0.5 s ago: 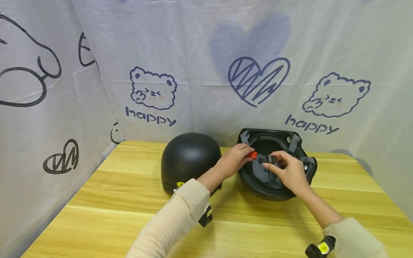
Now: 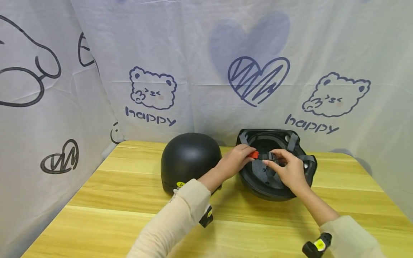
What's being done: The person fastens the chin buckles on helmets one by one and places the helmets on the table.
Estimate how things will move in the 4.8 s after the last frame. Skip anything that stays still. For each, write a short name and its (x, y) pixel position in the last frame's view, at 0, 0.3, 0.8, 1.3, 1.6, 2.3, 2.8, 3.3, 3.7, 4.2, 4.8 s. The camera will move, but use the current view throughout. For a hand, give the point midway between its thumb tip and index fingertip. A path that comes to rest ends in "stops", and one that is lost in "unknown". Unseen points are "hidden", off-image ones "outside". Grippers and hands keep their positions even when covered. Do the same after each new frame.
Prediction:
left hand: (251, 154) (253, 155) (253, 156) (254, 157) (253, 155) (253, 158) stops

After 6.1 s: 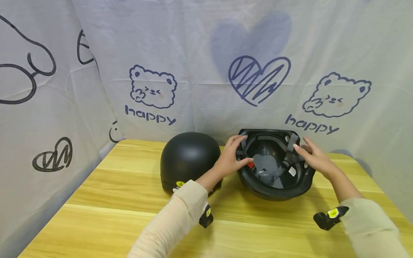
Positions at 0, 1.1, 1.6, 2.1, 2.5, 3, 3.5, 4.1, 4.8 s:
left hand: (246, 146) (242, 140) (241, 142) (242, 142) (241, 146) (247, 148) (249, 138) (245, 130) (244, 132)
right hand: (293, 140) (291, 141) (291, 142) (293, 142) (294, 145) (305, 139) (298, 138) (299, 139) (301, 141)

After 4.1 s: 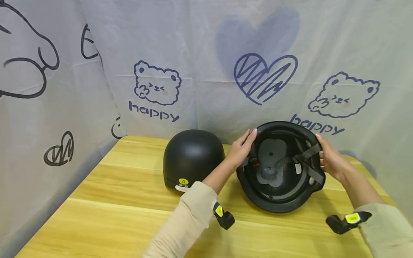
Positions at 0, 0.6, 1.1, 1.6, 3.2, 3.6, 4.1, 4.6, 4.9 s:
black helmet with red chin buckle: (281, 166) (281, 165) (284, 158) (287, 150) (276, 163) (275, 167) (273, 175) stops
left hand: (249, 129) (248, 131) (251, 130) (253, 132) (241, 163) (240, 168) (243, 176) (245, 179) (246, 179)

